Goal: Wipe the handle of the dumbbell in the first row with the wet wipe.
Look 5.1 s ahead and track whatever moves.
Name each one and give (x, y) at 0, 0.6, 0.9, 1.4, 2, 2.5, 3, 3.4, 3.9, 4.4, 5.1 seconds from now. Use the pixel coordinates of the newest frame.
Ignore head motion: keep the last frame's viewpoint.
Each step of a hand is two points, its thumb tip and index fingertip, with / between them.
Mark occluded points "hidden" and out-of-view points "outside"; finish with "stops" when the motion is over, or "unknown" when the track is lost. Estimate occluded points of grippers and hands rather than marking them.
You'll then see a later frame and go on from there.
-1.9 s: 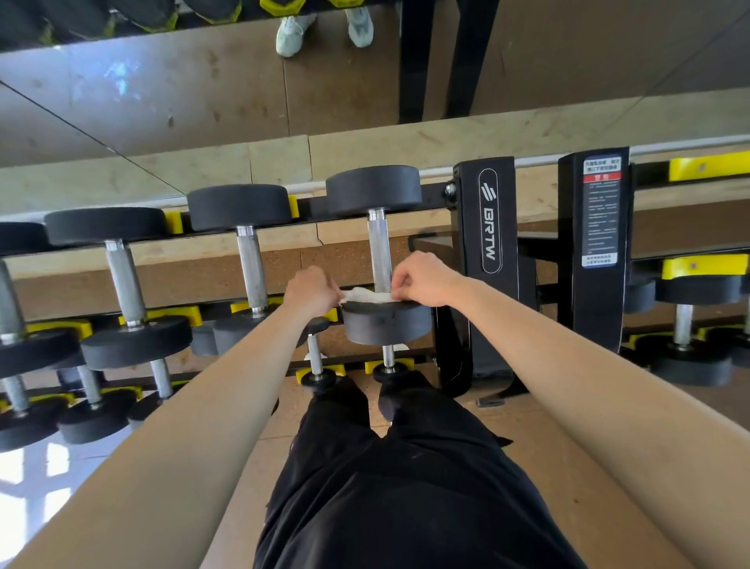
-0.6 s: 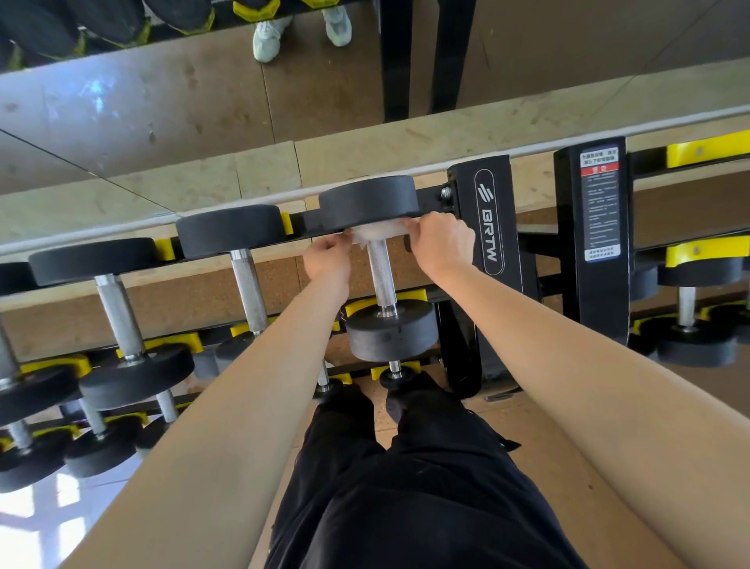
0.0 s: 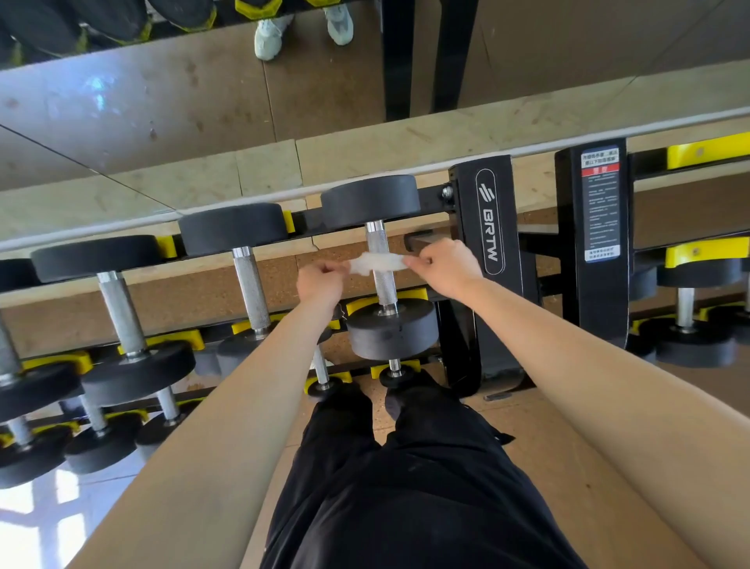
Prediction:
white wet wipe: (379, 263) (391, 305) (371, 308) (385, 305) (339, 299) (375, 269) (407, 295) (411, 292) (398, 267) (361, 234) (405, 243)
left hand: (345, 262)/(346, 267) (361, 309)/(355, 308) (338, 312)/(331, 310) (371, 297)/(379, 300) (315, 283)/(313, 286) (368, 258)/(375, 256) (373, 306)/(375, 302) (374, 302)/(377, 304) (359, 270)/(361, 275) (347, 239)/(351, 237) (362, 244)/(365, 242)
right hand: (406, 257)/(429, 280) (420, 297)/(439, 305) (404, 306)/(420, 309) (416, 303)/(427, 307) (412, 282)/(418, 286) (393, 276)/(383, 252) (418, 294)/(413, 290) (434, 292)/(422, 294) (411, 258)/(403, 259) (385, 234)/(387, 232) (419, 232)/(421, 230)

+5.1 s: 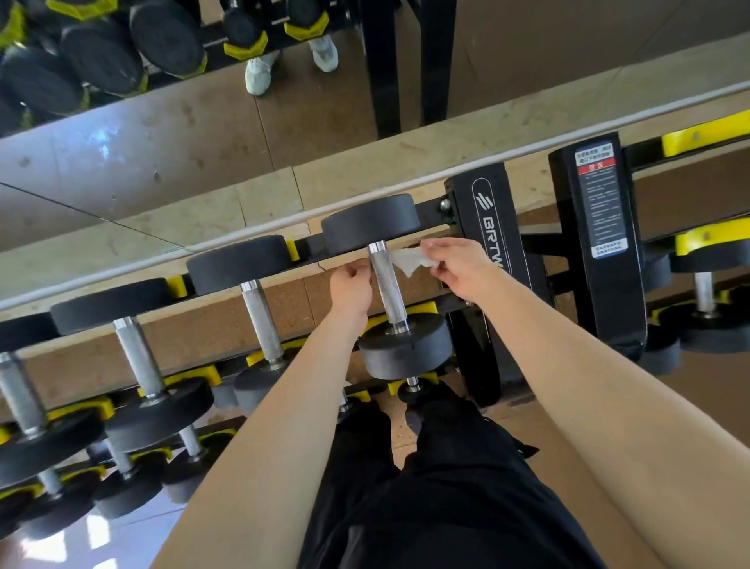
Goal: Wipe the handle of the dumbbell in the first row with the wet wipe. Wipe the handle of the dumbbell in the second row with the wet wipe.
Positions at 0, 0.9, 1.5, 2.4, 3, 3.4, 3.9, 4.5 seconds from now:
white wet wipe: (408, 259) (417, 307) (400, 347) (395, 449) (411, 350) (413, 370) (407, 382) (414, 375)
left hand: (366, 265)/(369, 263) (381, 321)/(377, 328) (373, 362)/(380, 370) (401, 457)/(398, 455) (410, 394)/(399, 387) (411, 391)/(404, 393) (410, 395)/(405, 392) (401, 394)/(399, 385)
right hand: (421, 248)/(423, 244) (443, 310)/(435, 311) (439, 312)/(429, 311) (399, 450)/(398, 442) (411, 353)/(412, 344) (412, 372)/(416, 376) (412, 388)/(409, 385) (419, 379)/(417, 374)

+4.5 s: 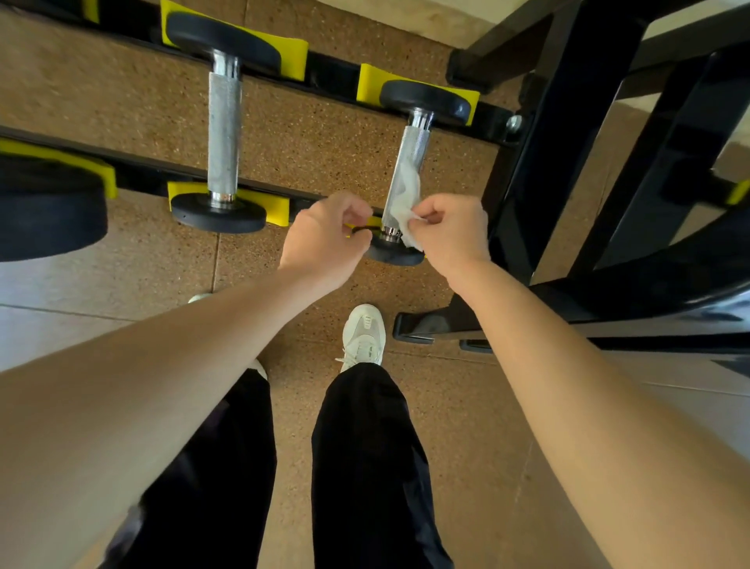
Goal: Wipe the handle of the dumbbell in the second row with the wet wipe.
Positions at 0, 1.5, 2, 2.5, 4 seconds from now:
white wet wipe: (405, 208) (394, 232) (396, 206) (413, 142) (390, 226)
left hand: (364, 228)/(369, 210) (369, 219)/(362, 211) (371, 182)/(361, 177) (383, 121)/(365, 135) (363, 224)/(351, 211)
right hand: (413, 220)/(412, 210) (421, 232)/(425, 229) (429, 204)/(435, 207) (457, 136)/(464, 143) (422, 230)/(430, 235)

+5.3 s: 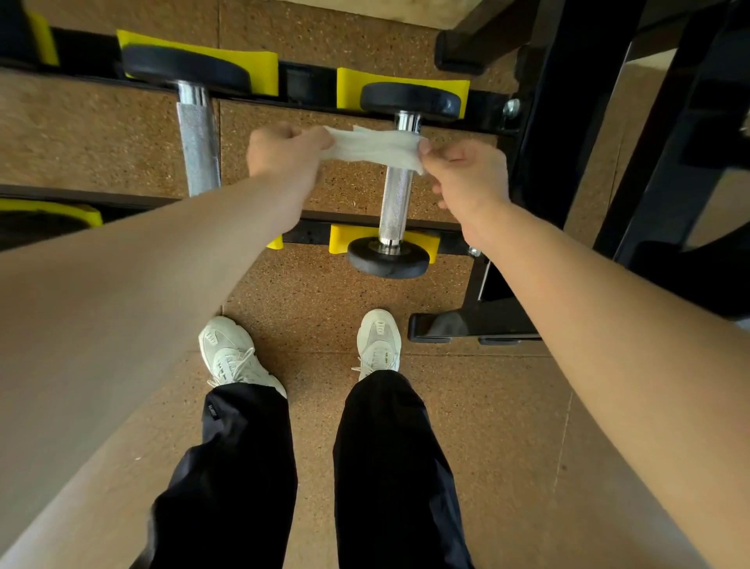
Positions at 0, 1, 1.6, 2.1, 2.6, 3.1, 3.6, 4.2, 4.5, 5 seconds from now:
white wet wipe: (373, 147) (442, 139) (454, 142) (435, 167) (414, 190) (368, 235) (374, 203) (443, 139) (381, 126) (331, 152)
left hand: (320, 129)/(318, 135) (384, 137)/(387, 131) (393, 129)/(399, 127) (374, 159)/(387, 148) (352, 198)/(369, 193) (345, 238)/(368, 241) (357, 186)/(361, 198) (385, 125)/(394, 133) (351, 124)/(363, 118) (297, 141)/(317, 139)
right hand: (420, 138)/(425, 160) (446, 135)/(443, 138) (460, 143)/(456, 138) (447, 165)/(455, 156) (431, 193)/(429, 192) (401, 238)/(405, 242) (408, 213)/(412, 208) (468, 126)/(473, 131) (423, 134)/(429, 130) (370, 178)/(371, 162)

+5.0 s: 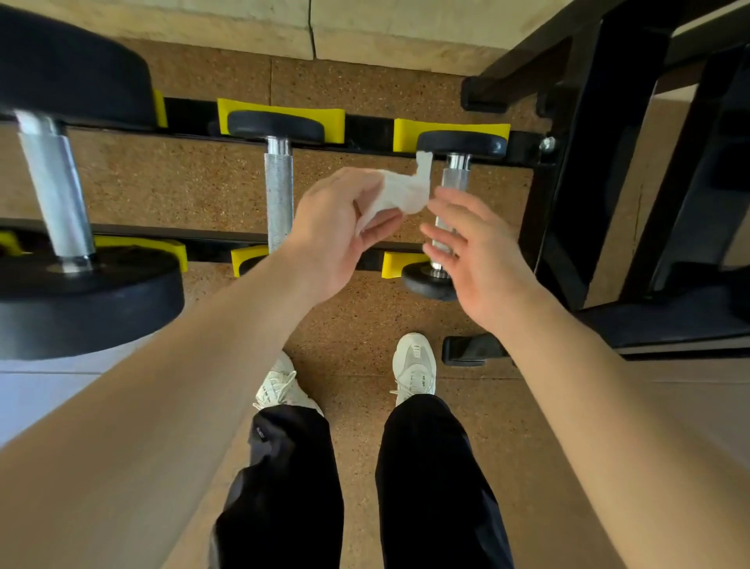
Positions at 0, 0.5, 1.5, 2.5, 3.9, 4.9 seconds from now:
white wet wipe: (401, 190) (296, 251) (271, 201) (305, 241) (285, 254) (285, 202)
left hand: (374, 182)/(388, 180) (291, 253)/(302, 226) (256, 199)/(259, 183) (261, 260)/(255, 247) (277, 258)/(263, 245) (246, 184)/(238, 188)
right hand: (434, 211)/(430, 197) (301, 261)/(309, 237) (281, 268)/(283, 270) (302, 249)/(304, 264) (304, 261)/(305, 251) (317, 193)/(322, 198)

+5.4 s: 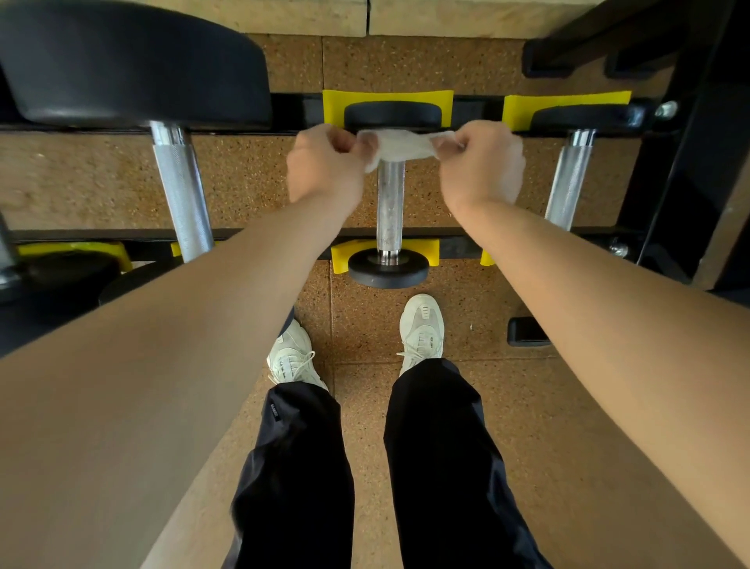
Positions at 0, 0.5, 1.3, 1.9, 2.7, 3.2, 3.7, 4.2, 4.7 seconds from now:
white wet wipe: (401, 145) (408, 150) (394, 188) (366, 249) (363, 154) (368, 145) (375, 184) (375, 209) (361, 254)
left hand: (367, 127)/(359, 151) (380, 130)/(368, 153) (370, 192)/(360, 200) (323, 238)/(304, 232) (360, 148)/(356, 149) (330, 140)/(328, 143) (320, 191)/(324, 184) (321, 202)/(329, 201) (315, 242)/(323, 249)
right hand: (443, 130)/(442, 149) (447, 138)/(440, 167) (436, 186)/(434, 214) (430, 246)/(437, 251) (398, 141)/(391, 145) (406, 148)/(404, 148) (417, 180)/(423, 173) (429, 212)/(434, 202) (408, 248)/(407, 245)

